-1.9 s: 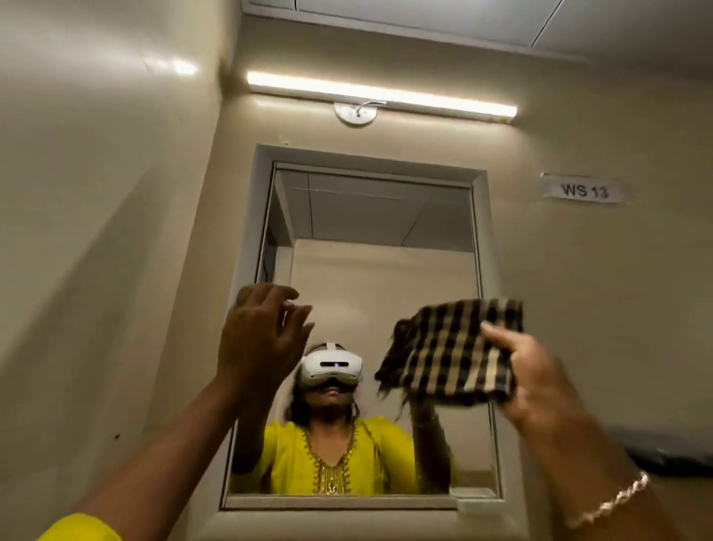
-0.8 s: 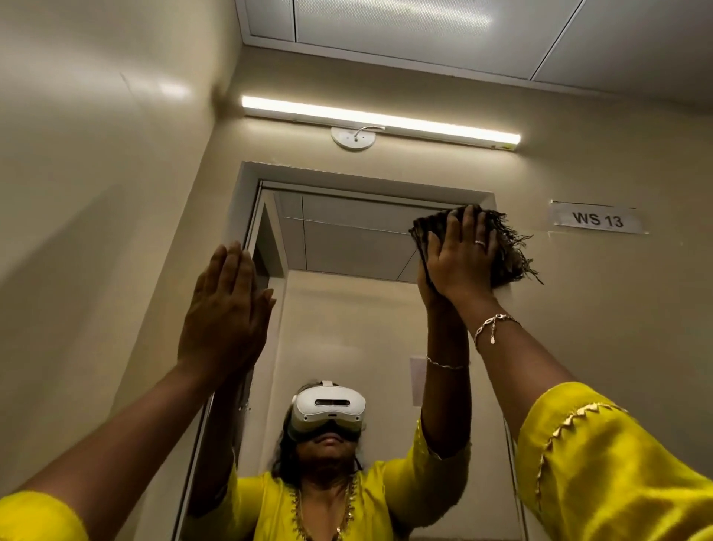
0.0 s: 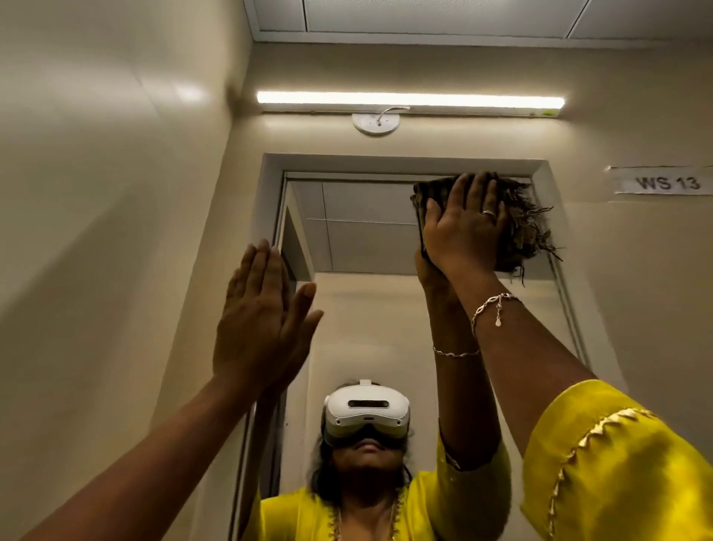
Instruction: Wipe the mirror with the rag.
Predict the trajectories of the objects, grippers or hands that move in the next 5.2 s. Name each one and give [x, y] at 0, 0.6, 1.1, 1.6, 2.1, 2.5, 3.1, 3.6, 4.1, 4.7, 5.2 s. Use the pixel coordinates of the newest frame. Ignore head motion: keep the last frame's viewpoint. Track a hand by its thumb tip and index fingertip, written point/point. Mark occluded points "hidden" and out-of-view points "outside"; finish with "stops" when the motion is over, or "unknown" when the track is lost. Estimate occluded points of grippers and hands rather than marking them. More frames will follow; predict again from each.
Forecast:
black and beige checkered rag: [479, 223] [338, 204] [318, 226] [367, 242] [490, 248] [532, 247] [499, 277] [362, 269] [331, 294] [392, 306] [487, 308]
left hand: [312, 289]/[269, 244] [283, 283]/[265, 240] [279, 279]/[258, 233] [312, 291]/[272, 245] [327, 298]/[270, 250] [327, 298]/[271, 250] [309, 290]/[265, 245] [283, 287]/[266, 243] [259, 277]/[250, 238] [303, 288]/[266, 245] [302, 288]/[267, 245]
right hand: [435, 198]/[469, 168] [290, 196]/[311, 158] [270, 226]/[281, 188] [324, 239]/[336, 196] [447, 237]/[460, 198] [488, 234]/[506, 196] [452, 253]/[482, 216] [312, 260]/[339, 218] [260, 298]/[287, 246] [344, 310]/[357, 262] [443, 304]/[453, 258]

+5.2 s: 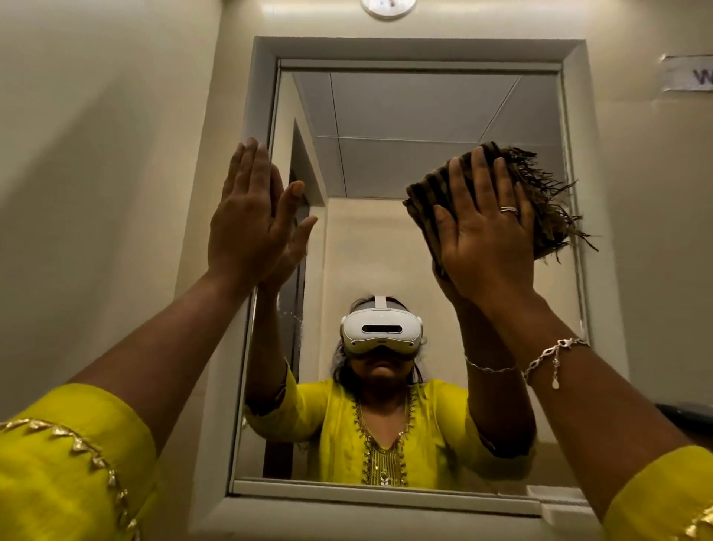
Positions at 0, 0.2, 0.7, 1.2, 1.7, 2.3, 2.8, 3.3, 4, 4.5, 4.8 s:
black and beige checkered rag: [488, 210] [532, 205] [551, 233] [500, 245] [345, 224] [328, 251] [373, 265] [478, 269] [559, 302] [432, 314] [358, 294]
left hand: [296, 184]/[261, 142] [299, 185]/[263, 143] [293, 183]/[259, 141] [280, 168]/[259, 141] [251, 167]/[255, 140] [253, 169]/[264, 147] [292, 190]/[265, 156] [264, 191]/[242, 153] [239, 230]/[254, 278] [237, 232]/[249, 279] [237, 232]/[247, 279]
right hand: [442, 205]/[458, 156] [486, 199]/[504, 150] [503, 215]/[536, 170] [445, 221]/[488, 178] [289, 218]/[319, 176] [263, 257]/[283, 207] [324, 269]/[339, 220] [431, 265]/[450, 216] [506, 275]/[546, 233] [378, 299]/[418, 254] [301, 288]/[330, 239]

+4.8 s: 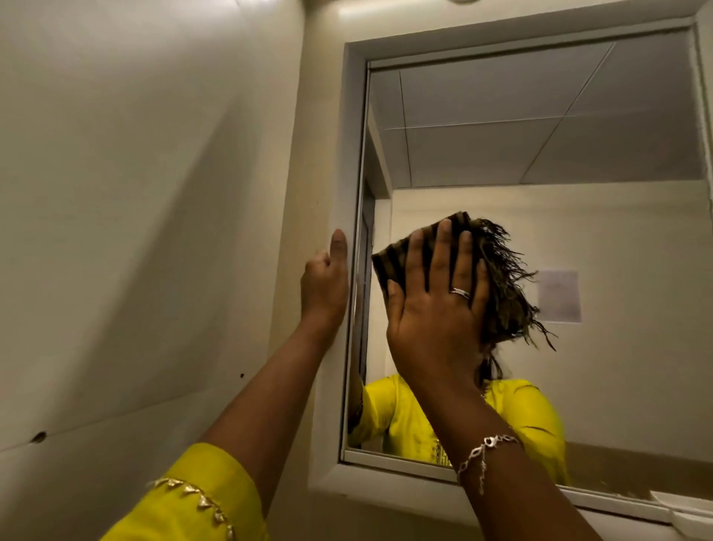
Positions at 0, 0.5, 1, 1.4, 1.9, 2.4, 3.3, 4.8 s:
black and beige checkered rag: [455, 284] [405, 293] [442, 329] [586, 346] [693, 351] [588, 415] [396, 381] [613, 423]
left hand: [338, 228]/[347, 272] [320, 260]/[361, 278] [322, 259]/[337, 311] [336, 267]/[343, 310] [334, 267]/[342, 311] [330, 269]/[343, 310] [330, 274]/[334, 272] [539, 387]/[507, 322]
right hand: [398, 279]/[425, 232] [356, 292]/[375, 243] [394, 344]/[403, 290] [526, 350]/[538, 295] [628, 339]/[654, 286] [518, 384]/[569, 345] [345, 385]/[365, 334] [591, 465]/[538, 425]

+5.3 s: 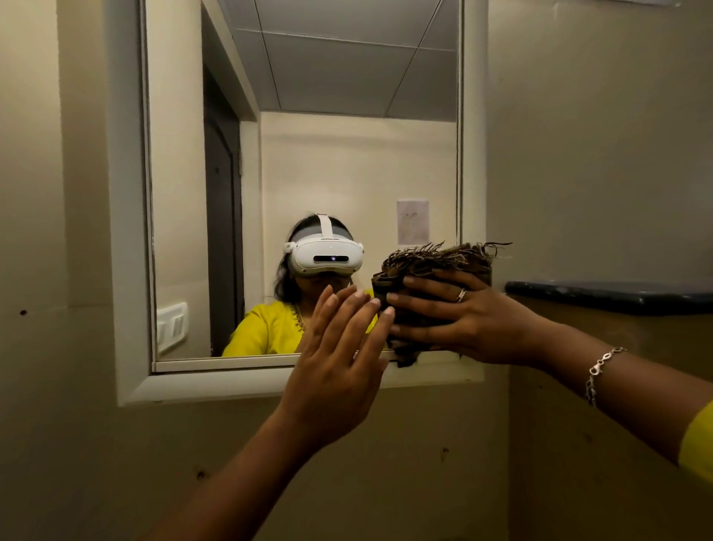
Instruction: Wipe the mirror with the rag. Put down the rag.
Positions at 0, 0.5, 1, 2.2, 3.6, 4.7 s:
black and beige checkered rag: [435, 297] [475, 303] [534, 291] [404, 412] [602, 250] [694, 278]
left hand: [384, 347]/[386, 303] [378, 359]/[384, 322] [412, 357]/[414, 317] [420, 341]/[404, 351] [579, 219]/[591, 209] [681, 271]/[639, 285]
right hand: [423, 325]/[389, 315] [466, 325]/[443, 319] [512, 312]/[492, 310] [460, 359]/[439, 343] [642, 214]/[645, 210] outside

